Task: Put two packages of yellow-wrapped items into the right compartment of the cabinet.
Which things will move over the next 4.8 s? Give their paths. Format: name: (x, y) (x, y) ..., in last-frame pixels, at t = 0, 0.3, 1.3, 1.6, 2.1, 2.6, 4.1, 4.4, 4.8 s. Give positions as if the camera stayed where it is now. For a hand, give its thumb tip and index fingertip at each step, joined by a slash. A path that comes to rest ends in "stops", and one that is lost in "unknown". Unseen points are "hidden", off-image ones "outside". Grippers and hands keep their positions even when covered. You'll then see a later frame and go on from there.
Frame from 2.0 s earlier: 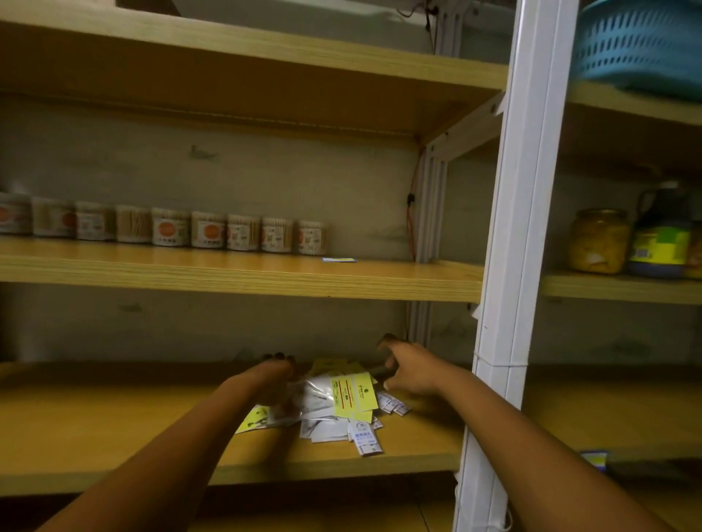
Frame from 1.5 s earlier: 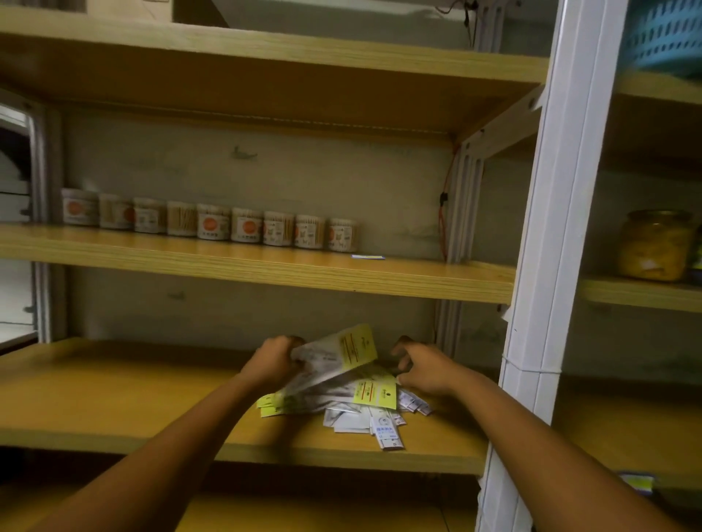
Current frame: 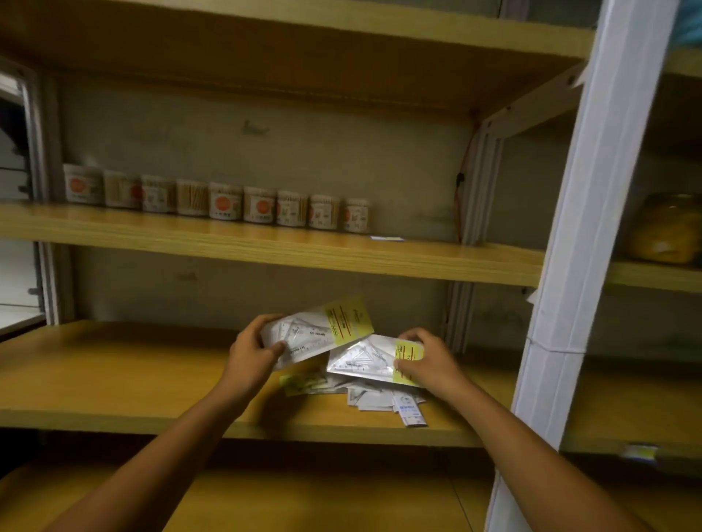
yellow-topped clear set-square packet: (318, 331) (376, 331) outside outside outside outside outside outside outside
yellow-topped clear set-square packet: (375, 360) (422, 370) outside outside outside outside hidden hidden hidden
left hand: (284, 342)/(285, 317) (327, 346)/(331, 313) outside outside outside outside outside outside/(701, 357) outside
right hand: (397, 360)/(399, 342) (443, 373)/(444, 346) outside outside outside outside outside outside outside

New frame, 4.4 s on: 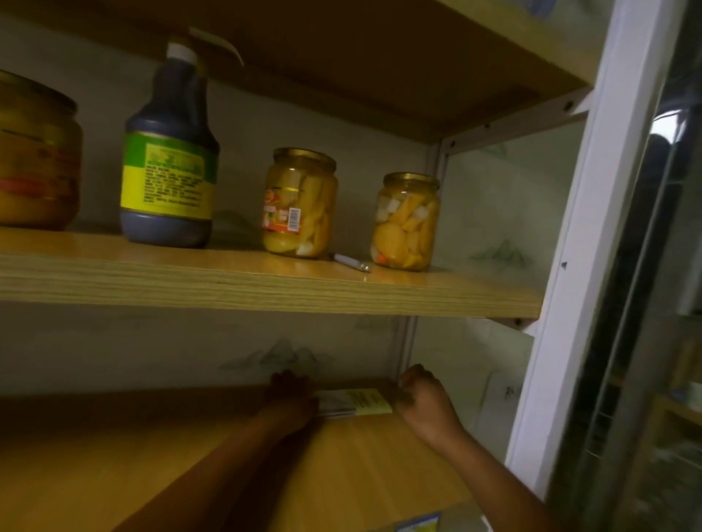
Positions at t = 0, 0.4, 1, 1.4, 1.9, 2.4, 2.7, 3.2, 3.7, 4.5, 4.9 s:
yellow-topped clear set-square packet: (349, 403) (335, 399) (345, 396) stops
left hand: (311, 393)/(304, 375) (288, 408)/(286, 383) outside unknown
right hand: (395, 395)/(399, 385) (387, 425)/(382, 394) outside/(169, 466) outside unknown

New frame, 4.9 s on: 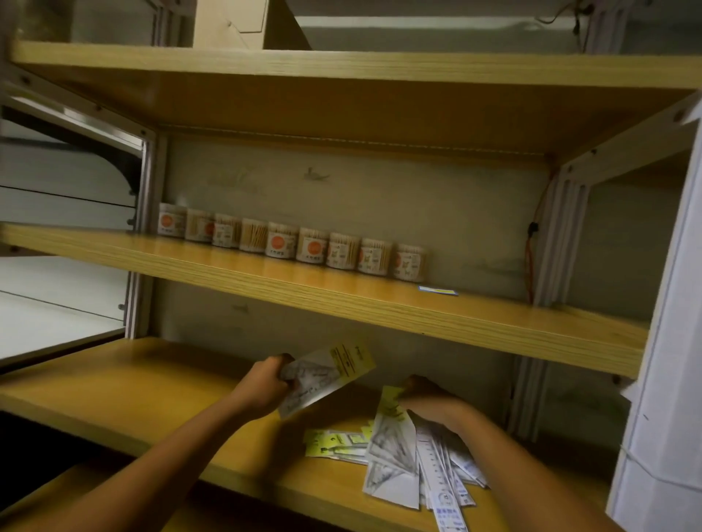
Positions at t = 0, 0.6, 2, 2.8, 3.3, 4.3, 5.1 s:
yellow-topped clear set-square packet: (327, 375) (322, 368) outside outside outside outside outside
yellow-topped clear set-square packet: (393, 430) (402, 406) hidden outside outside outside outside
left hand: (291, 380)/(295, 368) (281, 376)/(295, 367) outside outside outside outside outside
right hand: (401, 399)/(401, 390) (420, 371)/(419, 364) outside outside outside outside outside

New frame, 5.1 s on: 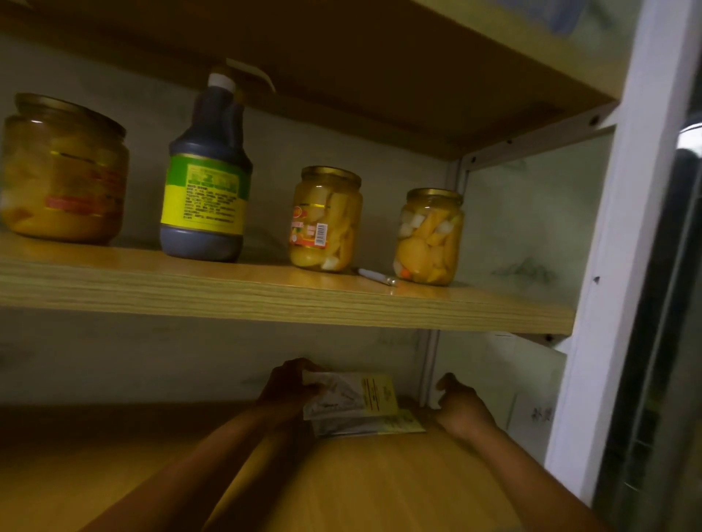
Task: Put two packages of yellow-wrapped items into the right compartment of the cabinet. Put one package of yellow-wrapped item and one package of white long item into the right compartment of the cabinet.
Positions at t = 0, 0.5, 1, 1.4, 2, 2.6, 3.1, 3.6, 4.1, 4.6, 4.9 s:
yellow-topped clear set-square packet: (351, 395) (360, 421) (344, 426) stops
left hand: (324, 385)/(319, 369) (325, 412)/(323, 388) (262, 416)/(268, 412) outside/(103, 455) unknown
right hand: (406, 397)/(437, 382) (399, 408)/(407, 392) (387, 438)/(378, 396) (306, 496)/(295, 439) outside unknown

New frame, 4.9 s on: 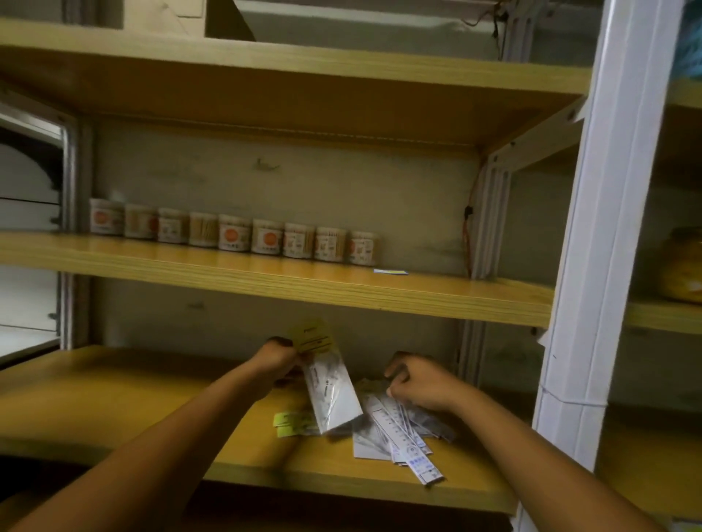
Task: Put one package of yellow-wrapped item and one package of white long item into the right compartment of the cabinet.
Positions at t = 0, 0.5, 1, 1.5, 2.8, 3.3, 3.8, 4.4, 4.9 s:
yellow-topped clear set-square packet: (326, 376) (304, 365) (292, 370) (295, 363) outside outside outside outside outside
long white packaged ruler: (401, 440) (400, 438) (395, 426) (423, 427) outside outside outside outside outside
left hand: (310, 359)/(313, 354) (278, 355)/(284, 352) (278, 368)/(277, 368) (282, 364)/(278, 362) outside outside outside/(697, 399) (660, 382)/(634, 371) outside/(686, 376)
right hand: (389, 391)/(384, 377) (400, 438)/(410, 429) (395, 422)/(399, 420) (431, 436)/(418, 411) outside outside outside outside outside

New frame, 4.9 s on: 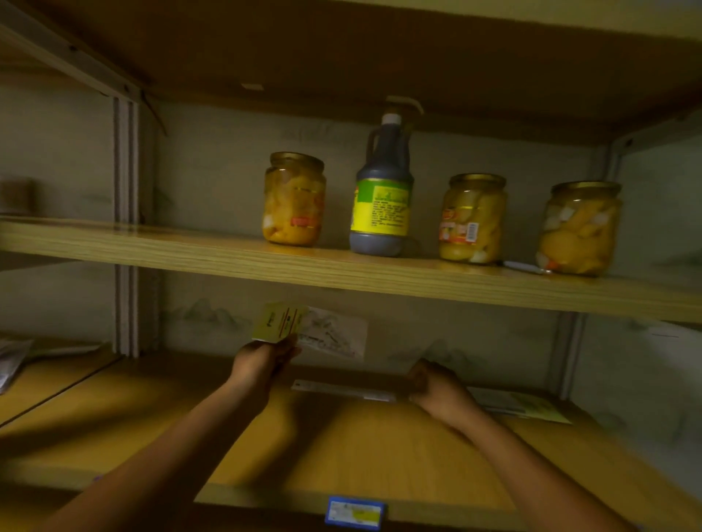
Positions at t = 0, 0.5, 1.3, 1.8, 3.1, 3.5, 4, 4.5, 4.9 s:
yellow-topped clear set-square packet: (310, 330) (489, 373) (505, 371) (516, 396) (604, 445) hidden hidden hidden hidden
left hand: (293, 339)/(287, 327) (455, 378)/(441, 366) (497, 341)/(495, 344) (525, 375)/(523, 373) (275, 462)/(267, 412) outside outside outside outside
right hand: (406, 396)/(407, 380) (586, 432)/(580, 404) (585, 411)/(582, 388) (601, 413)/(599, 390) (426, 461)/(404, 403) outside/(140, 471) outside outside outside

